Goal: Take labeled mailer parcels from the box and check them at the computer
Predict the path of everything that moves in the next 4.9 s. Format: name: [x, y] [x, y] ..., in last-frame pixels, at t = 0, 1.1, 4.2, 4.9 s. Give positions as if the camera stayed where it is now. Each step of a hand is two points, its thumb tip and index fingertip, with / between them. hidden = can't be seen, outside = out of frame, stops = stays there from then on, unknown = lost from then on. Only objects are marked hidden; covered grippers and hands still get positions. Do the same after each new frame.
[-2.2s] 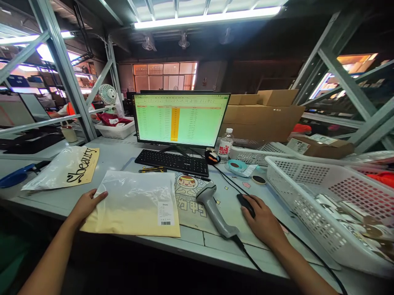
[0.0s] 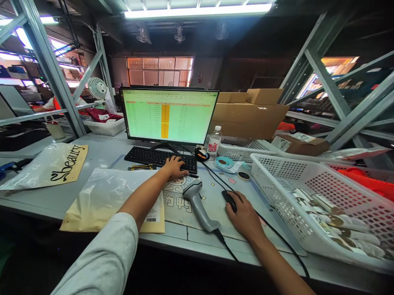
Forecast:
left hand: [188, 173]/[184, 164] [171, 165]/[165, 158] [111, 261]/[111, 254] [106, 261]/[111, 252]

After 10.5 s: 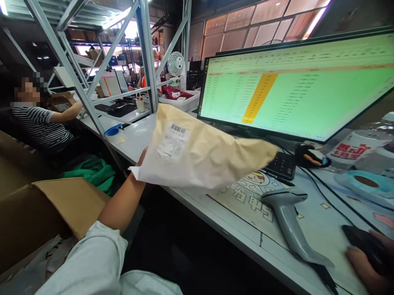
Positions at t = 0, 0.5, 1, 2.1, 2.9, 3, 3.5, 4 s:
white and yellow mailer with barcode label: hidden [200, 170] [203, 177] [205, 178] [211, 175] [211, 175] [213, 171] [203, 168]

